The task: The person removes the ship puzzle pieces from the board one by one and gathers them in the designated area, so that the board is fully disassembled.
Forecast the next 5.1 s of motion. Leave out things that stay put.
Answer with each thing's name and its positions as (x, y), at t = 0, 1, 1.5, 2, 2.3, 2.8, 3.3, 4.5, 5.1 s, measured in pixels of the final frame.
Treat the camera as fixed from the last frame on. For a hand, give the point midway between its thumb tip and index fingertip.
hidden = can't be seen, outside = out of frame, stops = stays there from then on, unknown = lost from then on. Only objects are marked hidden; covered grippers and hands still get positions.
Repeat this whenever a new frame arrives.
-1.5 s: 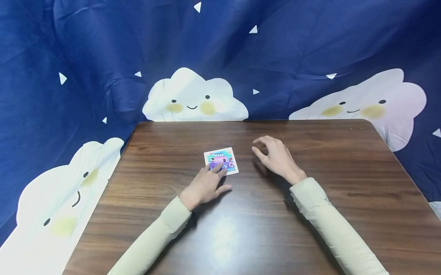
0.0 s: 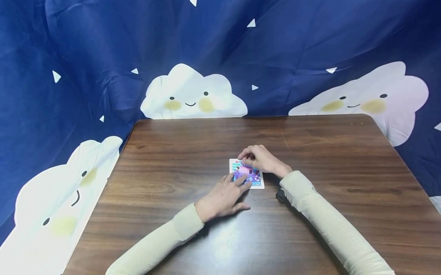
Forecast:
teal and white corner puzzle piece: (235, 164) (235, 165) (236, 165) (248, 157) (256, 153) (265, 152) (267, 155) hidden hidden
right hand: (246, 160) (244, 162) (244, 162) (254, 154) (262, 150) (270, 150) (272, 152) (253, 155) (247, 163)

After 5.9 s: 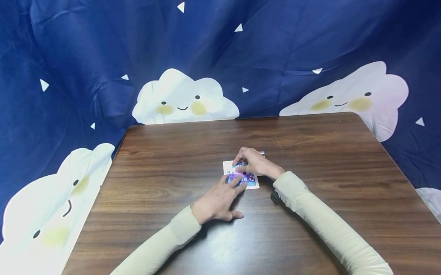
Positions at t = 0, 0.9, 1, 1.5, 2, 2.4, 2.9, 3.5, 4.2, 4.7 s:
blue and pink edge puzzle piece: (240, 163) (241, 163) (241, 164) (241, 161) (253, 152) (261, 150) (270, 150) (272, 152) stops
right hand: (240, 168) (241, 165) (242, 165) (243, 160) (257, 151) (265, 149) (274, 149) (276, 152) (276, 151) (273, 149)

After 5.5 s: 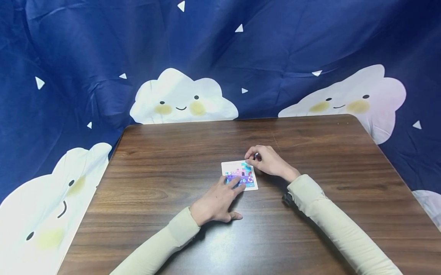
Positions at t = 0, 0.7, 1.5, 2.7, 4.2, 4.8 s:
light blue corner puzzle piece: (247, 167) (247, 165) (248, 168) (247, 163) (280, 151) (284, 153)
right hand: (252, 160) (249, 167) (249, 171) (249, 164) (285, 149) (289, 150)

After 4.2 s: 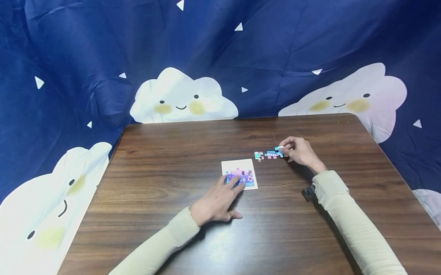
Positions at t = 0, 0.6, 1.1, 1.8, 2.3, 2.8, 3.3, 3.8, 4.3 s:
right hand: (285, 148) (289, 150) (290, 151) (284, 145) (266, 148) (252, 155) (243, 163) (241, 167) (240, 169)

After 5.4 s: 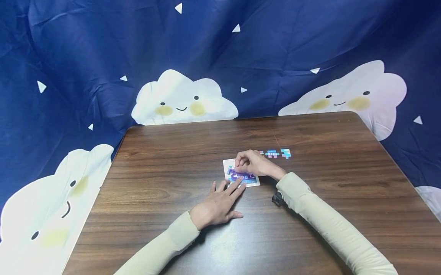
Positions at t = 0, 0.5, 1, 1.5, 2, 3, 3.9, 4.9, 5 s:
purple and teal edge puzzle piece: (233, 171) (241, 166) (255, 162) (261, 164) (262, 166) hidden hidden hidden hidden
right hand: (242, 169) (249, 163) (261, 159) (269, 161) (268, 165) (252, 164) (248, 159) (244, 167) (244, 167)

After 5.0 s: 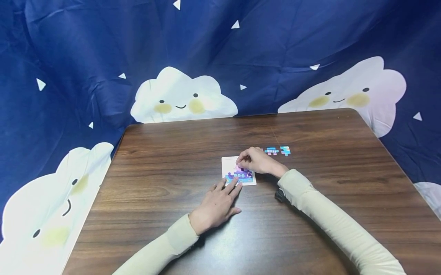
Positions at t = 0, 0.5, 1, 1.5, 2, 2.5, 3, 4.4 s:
pink and purple puzzle piece: (239, 170) (239, 167) (244, 166) (264, 161) (274, 163) (275, 165) (275, 165) hidden
right hand: (243, 164) (243, 165) (247, 161) (269, 156) (278, 158) (280, 160) (276, 156) (248, 167)

